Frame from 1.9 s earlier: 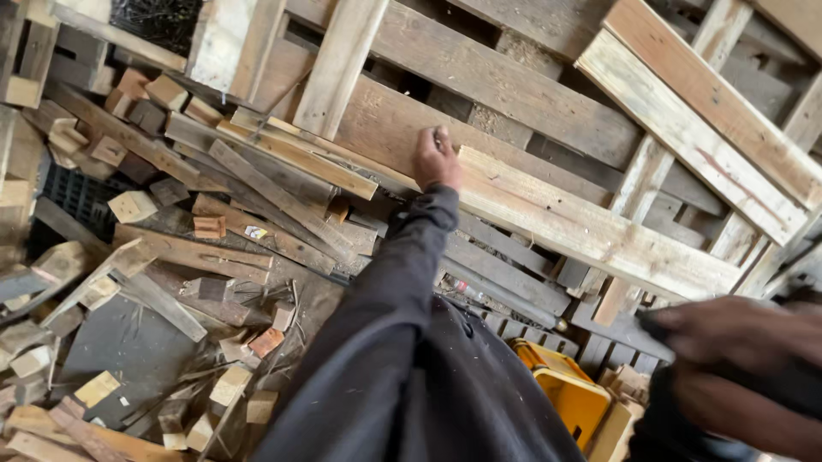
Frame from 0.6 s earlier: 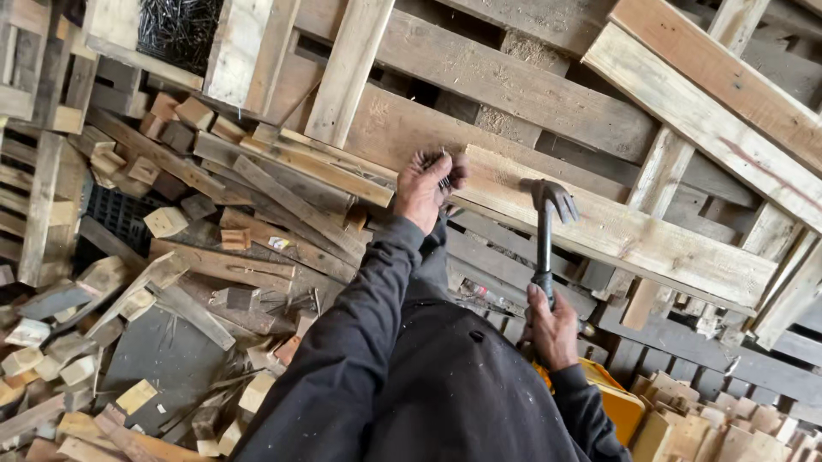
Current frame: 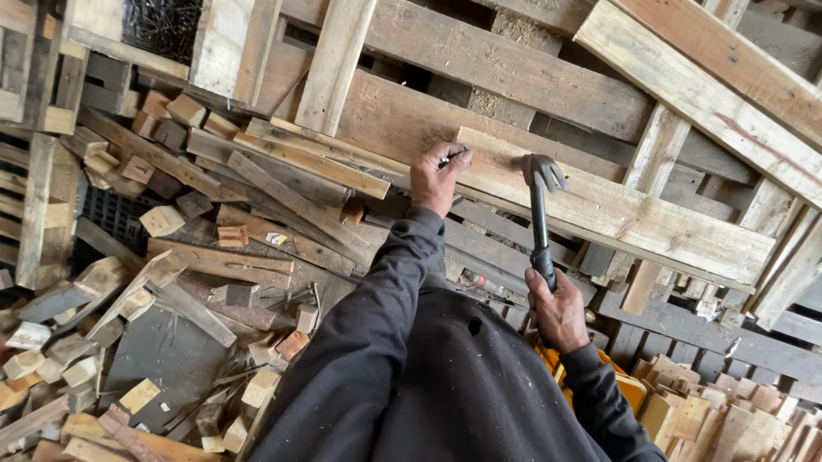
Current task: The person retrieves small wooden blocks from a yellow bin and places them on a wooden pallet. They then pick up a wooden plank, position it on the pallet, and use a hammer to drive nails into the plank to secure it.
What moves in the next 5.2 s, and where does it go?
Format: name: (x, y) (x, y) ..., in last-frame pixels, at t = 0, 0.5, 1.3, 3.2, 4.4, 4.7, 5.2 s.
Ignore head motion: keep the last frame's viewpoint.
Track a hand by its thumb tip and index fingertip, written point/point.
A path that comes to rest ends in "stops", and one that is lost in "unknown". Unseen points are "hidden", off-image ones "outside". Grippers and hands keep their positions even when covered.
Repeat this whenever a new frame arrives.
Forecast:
claw hammer with black grip: (539, 221) (545, 199) hidden hidden hidden (522, 78) (522, 78)
pale plank with blocks nailed on: (614, 213) (614, 213) (603, 198) (490, 420) hidden hidden hidden
left hand: (471, 151)/(469, 149) (469, 157)/(470, 142) (462, 187)/(468, 113) (564, 296)/(562, 297) (547, 366)/(552, 377) (559, 334)/(557, 349) (541, 197)/(539, 205)
right hand: (530, 273)/(533, 285) (546, 271)/(548, 271) (667, 293)/(652, 268) (457, 360)/(456, 366) outside (573, 363)/(569, 343) (550, 218)/(540, 211)

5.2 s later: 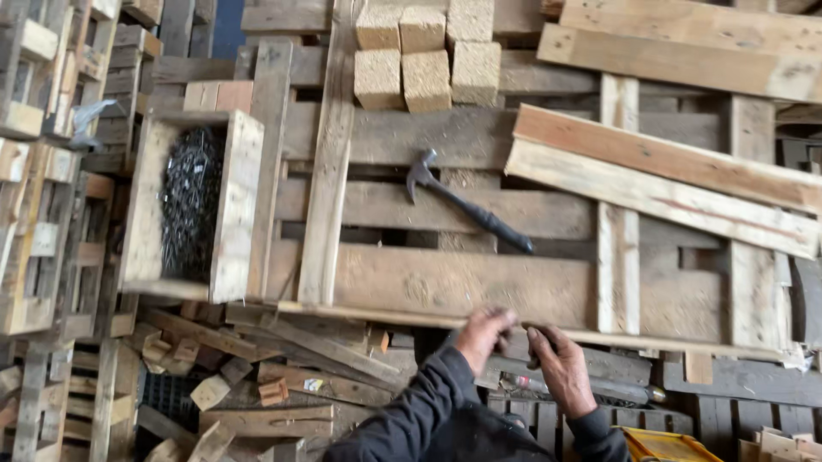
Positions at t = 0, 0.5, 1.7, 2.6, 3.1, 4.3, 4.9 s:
chipboard block: (426, 81) (429, 87) (557, 324) (522, 325) (549, 319) stops
chipboard block: (477, 72) (477, 72) (682, 410) (649, 386) (668, 352) (632, 321) (671, 335)
left hand: (515, 312)/(516, 319) (420, 117)/(411, 55) (514, 338)/(559, 292) (504, 296)/(546, 312) (605, 352)/(575, 280) (619, 371)/(614, 317) (666, 364)/(638, 310)
right hand: (531, 330)/(522, 322) (461, 110)/(481, 39) (658, 442)/(739, 414) (629, 411)/(702, 380) (707, 375)/(669, 338) (651, 333)/(677, 309) (702, 353)/(708, 337)

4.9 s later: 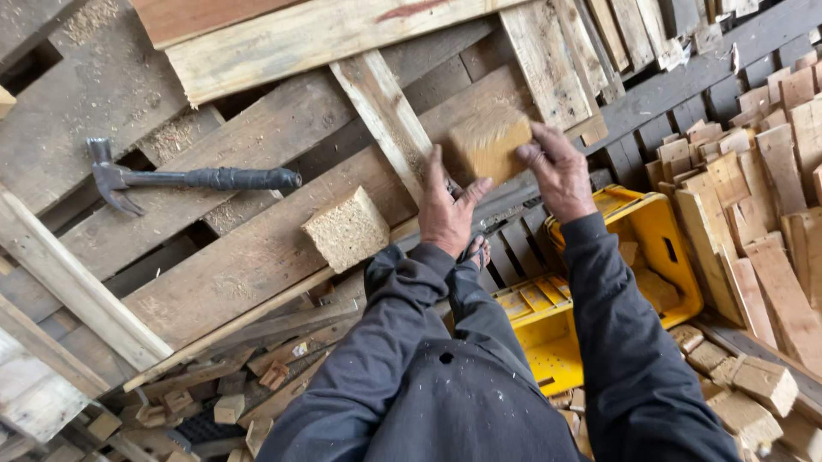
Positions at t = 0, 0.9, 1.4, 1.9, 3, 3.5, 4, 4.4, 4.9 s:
chipboard block: (347, 228) (347, 228) (347, 228) (347, 228) (338, 210) (327, 214) (341, 199) (347, 214) (336, 223)
chipboard block: (491, 145) (518, 125) (518, 120) (509, 115) stops
chipboard block: (5, 101) (5, 101) (5, 101) hidden outside (244, 261) (231, 265) (252, 271) (236, 281)
left hand: (492, 184)/(438, 145) (515, 172)/(514, 134) (507, 166)/(520, 133) (424, 182)/(440, 164) outside/(44, 162) (289, 259)/(247, 277) (269, 286)/(182, 243) (270, 300)/(222, 242) (222, 125)/(231, 118)
right hand: (521, 148)/(525, 123) (543, 166)/(557, 137) (551, 124)/(560, 125) (423, 186)/(417, 168) (319, 193)/(327, 185) (319, 202)/(307, 186) (357, 229)/(333, 187) (383, 226)/(341, 185) (396, 94)/(413, 71)

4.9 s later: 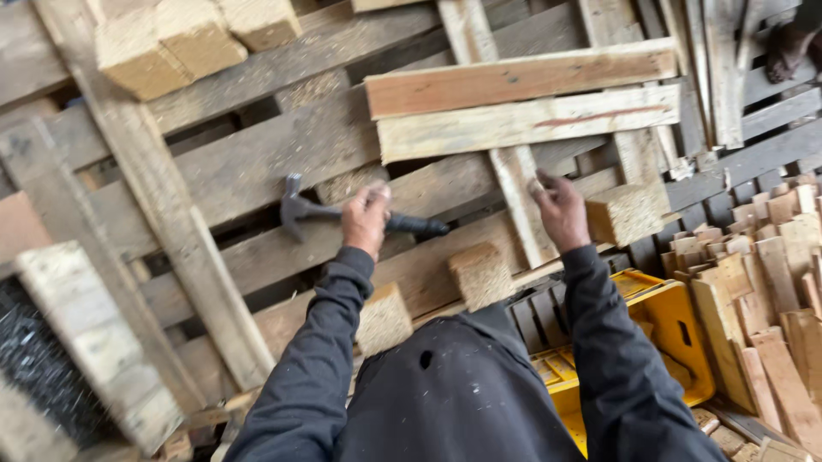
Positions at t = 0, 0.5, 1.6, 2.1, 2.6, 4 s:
pale plank with red streak: (529, 122) (513, 134) (521, 272) (527, 258) (520, 272) (530, 260)
left hand: (388, 186)/(390, 181) (373, 138)/(359, 136) (527, 263)/(508, 227) (598, 261)/(590, 215) (587, 263)/(586, 208) (379, 243)/(385, 234)
right hand: (530, 183)/(538, 168) (649, 105)/(668, 93) (623, 252)/(654, 225) (573, 252)/(638, 231) (584, 245)/(639, 226) (410, 233)/(401, 212)

